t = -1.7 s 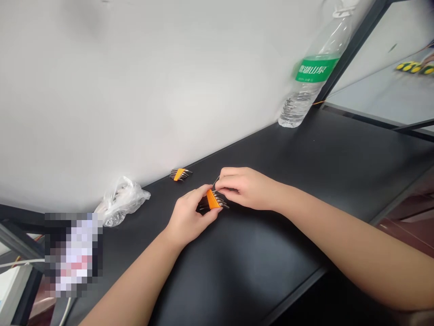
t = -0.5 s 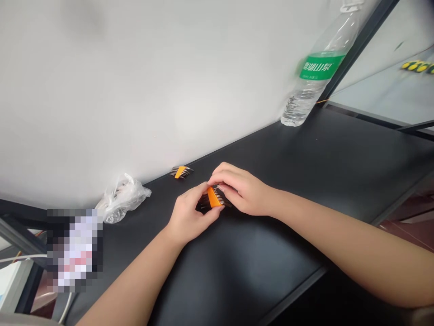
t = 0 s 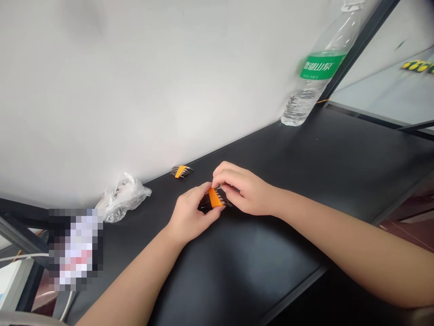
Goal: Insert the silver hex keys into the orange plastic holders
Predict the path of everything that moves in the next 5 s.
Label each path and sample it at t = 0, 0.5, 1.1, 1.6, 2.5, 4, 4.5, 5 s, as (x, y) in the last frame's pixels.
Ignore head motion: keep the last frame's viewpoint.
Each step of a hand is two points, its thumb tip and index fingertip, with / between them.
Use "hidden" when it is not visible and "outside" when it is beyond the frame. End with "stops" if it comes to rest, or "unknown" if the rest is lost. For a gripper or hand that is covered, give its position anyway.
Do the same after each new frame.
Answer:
silver hex key: hidden hidden hidden (214, 188) (228, 182) (215, 184) (216, 187) hidden
left hand: (221, 207)/(220, 191) (220, 209)/(221, 191) (221, 211)/(222, 202) (223, 209)/(222, 194) (219, 203)/(211, 184) (221, 206)/(215, 185) (223, 209)/(216, 186) (224, 210)/(214, 189)
right hand: (227, 188)/(218, 194) (225, 191)/(216, 196) (213, 200)/(201, 192) (213, 189)/(224, 193) (237, 188)/(238, 188) (218, 188)/(218, 187) (221, 185)/(219, 185) (219, 186)/(218, 190)

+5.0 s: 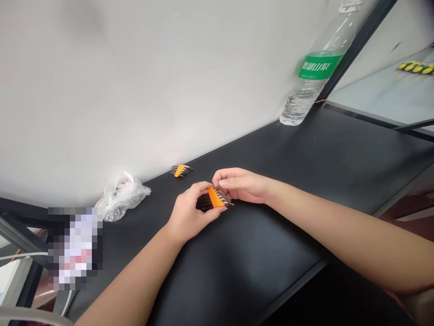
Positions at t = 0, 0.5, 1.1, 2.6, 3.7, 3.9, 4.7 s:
orange hex key holder: (215, 197) (217, 197) (223, 181) (249, 156) stops
orange hex key holder: (180, 170) (180, 170) hidden (210, 193) (209, 190) (206, 186) (208, 187)
bunch of silver hex keys: (182, 170) (182, 170) hidden (203, 196) (207, 193) (208, 187) (205, 191)
left hand: (223, 209)/(213, 187) (224, 208)/(217, 185) (196, 186)/(194, 171) (215, 199)/(211, 187) (217, 201)/(210, 188) (215, 197)/(207, 183) (215, 196)/(207, 183)
right hand: (219, 185)/(217, 189) (220, 180)/(221, 191) (220, 175)/(229, 178) (207, 183)/(204, 184) (216, 189)/(202, 179) (218, 188)/(201, 176) (211, 181)/(203, 178)

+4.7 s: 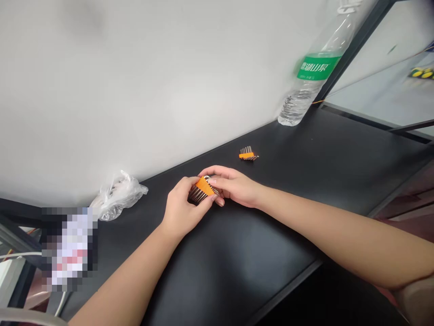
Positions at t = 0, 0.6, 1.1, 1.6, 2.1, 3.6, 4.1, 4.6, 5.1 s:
bunch of silver hex keys: (202, 191) (206, 194) (210, 195) (216, 183) (216, 181) (230, 190) (234, 184) stops
left hand: (212, 196)/(204, 183) (216, 197)/(211, 185) (217, 201)/(209, 198) (217, 201)/(209, 200) (217, 202)/(209, 200) (209, 191)/(202, 194) stops
right hand: (208, 181)/(200, 178) (205, 172)/(203, 178) (205, 172)/(205, 177) (209, 163)/(209, 168) (214, 157)/(213, 162) (215, 178)/(219, 178) (226, 161)/(225, 164) (243, 177)/(238, 176) (245, 177)/(241, 180)

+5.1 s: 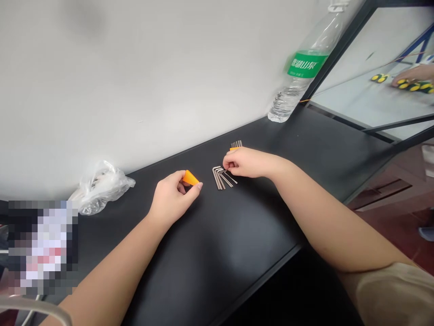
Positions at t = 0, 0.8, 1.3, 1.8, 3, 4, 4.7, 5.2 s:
silver hex key: hidden hidden hidden hidden (210, 175) (213, 162) (206, 167) (206, 170)
left hand: (200, 185)/(194, 186) (201, 186)/(195, 185) (202, 186)/(195, 185) (202, 186)/(195, 185) (202, 187)/(196, 183) (200, 191)/(196, 178) (203, 193)/(198, 176) (204, 193)/(199, 174)
right hand: (234, 171)/(231, 173) (232, 175)/(230, 177) (235, 177)/(228, 176) (232, 176)/(226, 173) (222, 174)/(214, 171) (225, 164)/(221, 158) (218, 161)/(214, 158) (217, 167)/(213, 164)

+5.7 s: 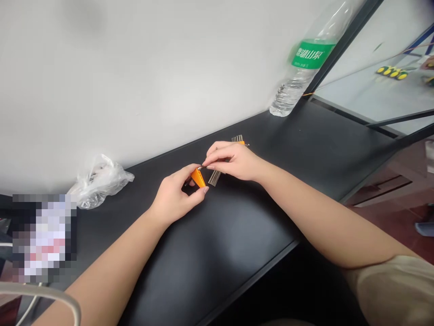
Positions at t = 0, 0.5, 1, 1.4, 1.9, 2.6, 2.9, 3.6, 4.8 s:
silver hex key: hidden (214, 174) (212, 160) (205, 164) (206, 166) (200, 171) (200, 170) (199, 170) (198, 166)
silver hex key: hidden hidden hidden hidden hidden hidden hidden (215, 176) (206, 165)
left hand: (204, 189)/(202, 170) (202, 187)/(200, 167) (201, 186)/(198, 168) (202, 185)/(198, 169) (202, 185)/(197, 169) (205, 188)/(202, 173) (204, 186)/(202, 177) (203, 187)/(201, 163) (202, 184)/(195, 163)
right hand: (210, 167)/(205, 166) (225, 165)/(220, 168) (224, 163)/(218, 159) (218, 165)/(214, 162) (219, 164)/(214, 164) (211, 170)/(200, 175) (207, 173)/(198, 180) (227, 167)/(223, 171) (218, 165)/(215, 165)

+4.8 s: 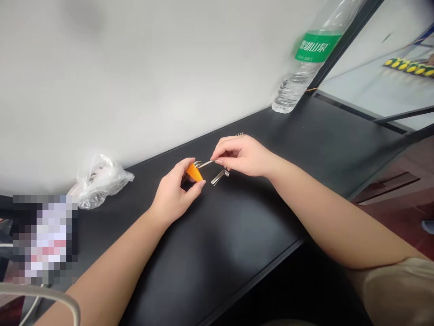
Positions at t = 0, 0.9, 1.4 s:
right hand: (219, 164)/(216, 164) (217, 164)/(209, 171) (211, 170)/(212, 174)

